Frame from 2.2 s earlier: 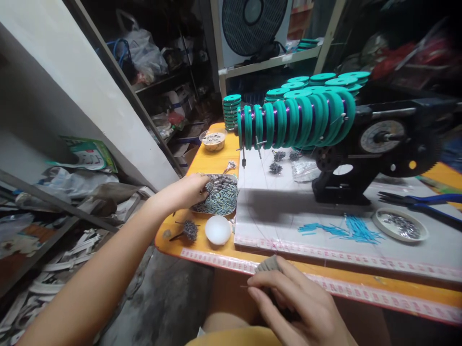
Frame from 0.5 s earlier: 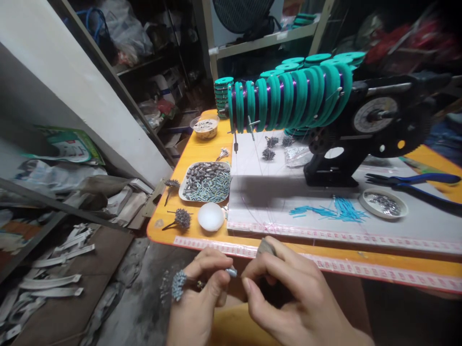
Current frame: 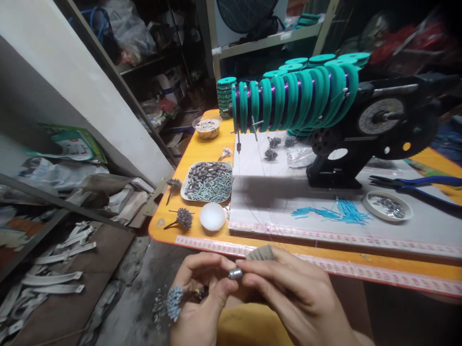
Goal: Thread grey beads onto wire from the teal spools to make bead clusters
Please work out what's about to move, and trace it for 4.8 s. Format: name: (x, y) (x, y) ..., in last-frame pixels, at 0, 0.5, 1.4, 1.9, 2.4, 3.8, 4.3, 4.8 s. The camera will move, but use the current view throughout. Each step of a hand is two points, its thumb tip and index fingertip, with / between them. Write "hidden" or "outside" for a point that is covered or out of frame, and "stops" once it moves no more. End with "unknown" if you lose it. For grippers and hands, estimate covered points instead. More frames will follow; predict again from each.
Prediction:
small blue-grey bead cluster: (174, 302) (176, 299) (165, 212) (161, 187) hidden hidden (184, 296) hidden
large dark grey bead cluster: (175, 185) (175, 185) (175, 185) (174, 185) hidden hidden (205, 288) (210, 304)
left hand: (230, 281)/(211, 267) (231, 282)/(228, 269) unknown
right hand: (255, 277)/(237, 266) (259, 283)/(238, 282) (243, 300)/(211, 286) unknown

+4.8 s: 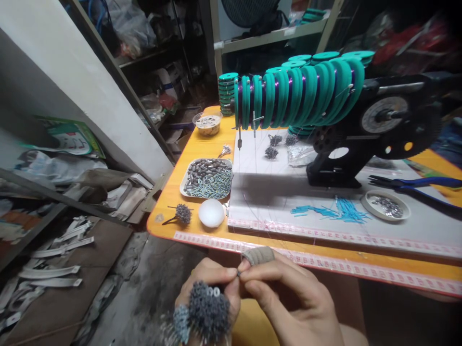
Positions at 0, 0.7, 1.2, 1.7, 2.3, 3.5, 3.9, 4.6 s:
small blue-grey bead cluster: hidden hidden (177, 282) (174, 312) (175, 321) (181, 320) (178, 329) (183, 327)
large dark grey bead cluster: (208, 298) (220, 330) (193, 279) (200, 304) (203, 306) (208, 305) (205, 306) (211, 311)
right hand: (253, 282)/(240, 285) (253, 283)/(249, 289) (255, 280)/(258, 294) (264, 282)/(253, 274) (259, 284)/(244, 270) unknown

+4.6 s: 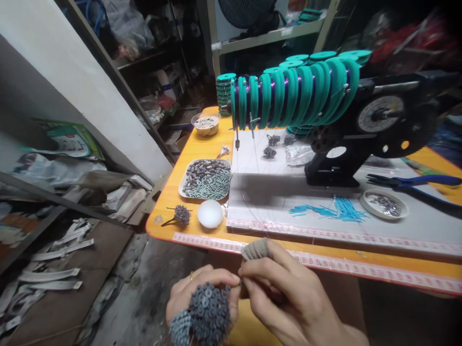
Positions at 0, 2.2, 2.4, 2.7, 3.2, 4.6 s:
small blue-grey bead cluster: (181, 329) (150, 196) (153, 208) (211, 246) (228, 256) (211, 261)
large dark grey bead cluster: (209, 312) (168, 185) stops
left hand: (223, 275)/(225, 280) (162, 198)/(154, 188) (163, 212)/(167, 206) (225, 251)/(225, 255) (239, 261)/(225, 247) (226, 263)/(224, 253)
right hand: (258, 279)/(241, 283) (248, 271)/(232, 275) (245, 262)/(230, 267) (243, 250)/(226, 250) (246, 253)/(237, 266) (247, 268)/(236, 265)

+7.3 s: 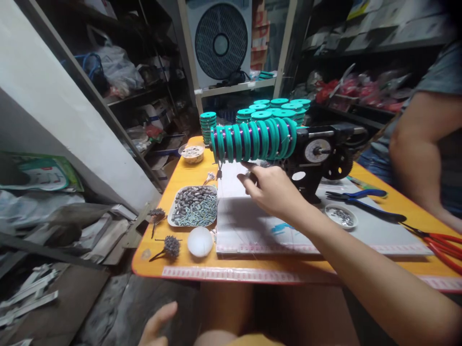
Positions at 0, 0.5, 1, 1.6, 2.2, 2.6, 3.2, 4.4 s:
small blue-grey bead cluster: hidden (194, 305) (197, 330) (175, 335) (227, 293) (211, 318) (176, 308) (216, 286)
right hand: (241, 176)/(240, 171) (254, 304)/(247, 316) (259, 317)/(228, 296) (235, 295)/(224, 297) (242, 235)/(236, 231) (209, 243)/(211, 245) (213, 242)/(215, 237) (235, 278)/(227, 286)

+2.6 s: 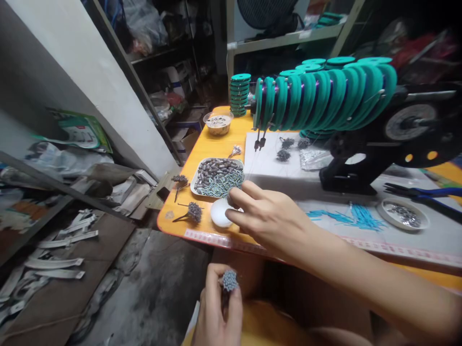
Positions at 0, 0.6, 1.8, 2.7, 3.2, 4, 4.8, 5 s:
small blue-grey bead cluster: (229, 281) (198, 266) (238, 256) (237, 270) (237, 280) (237, 271) (219, 274) (219, 274)
left hand: (239, 284)/(230, 277) (211, 267)/(206, 271) (262, 259)/(242, 249) unknown
right hand: (236, 215)/(237, 217) (242, 215)/(242, 211) (264, 253)/(250, 258) (282, 272)/(270, 273) (267, 277)/(254, 280) (259, 264)/(243, 264) (280, 277)/(265, 275) (280, 277)/(263, 276)

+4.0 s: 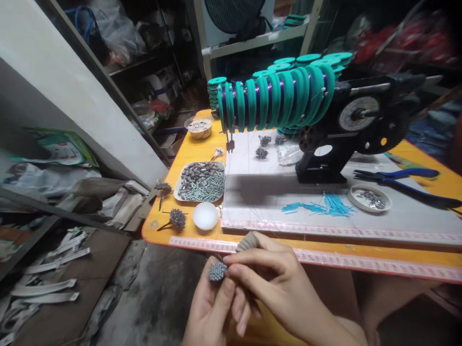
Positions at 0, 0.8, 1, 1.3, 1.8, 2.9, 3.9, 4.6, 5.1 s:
small blue-grey bead cluster: (217, 272) (199, 278) (199, 278) (207, 283) (212, 285) hidden (188, 174) (196, 260) (194, 270)
left hand: (237, 275)/(233, 274) (214, 268)/(209, 290) (215, 268)/(210, 290) (222, 275)/(217, 293) (225, 276)/(217, 292) (218, 195)/(203, 195) (208, 186)/(206, 183) (234, 259)/(219, 257) (235, 268)/(224, 272)
right hand: (233, 263)/(222, 265) (253, 273)/(239, 273) (252, 273)/(238, 275) (251, 274)/(236, 275) (244, 285)/(230, 284) (255, 272)/(247, 274) (254, 269)/(251, 275) (250, 271)/(250, 275) (253, 267)/(249, 271)

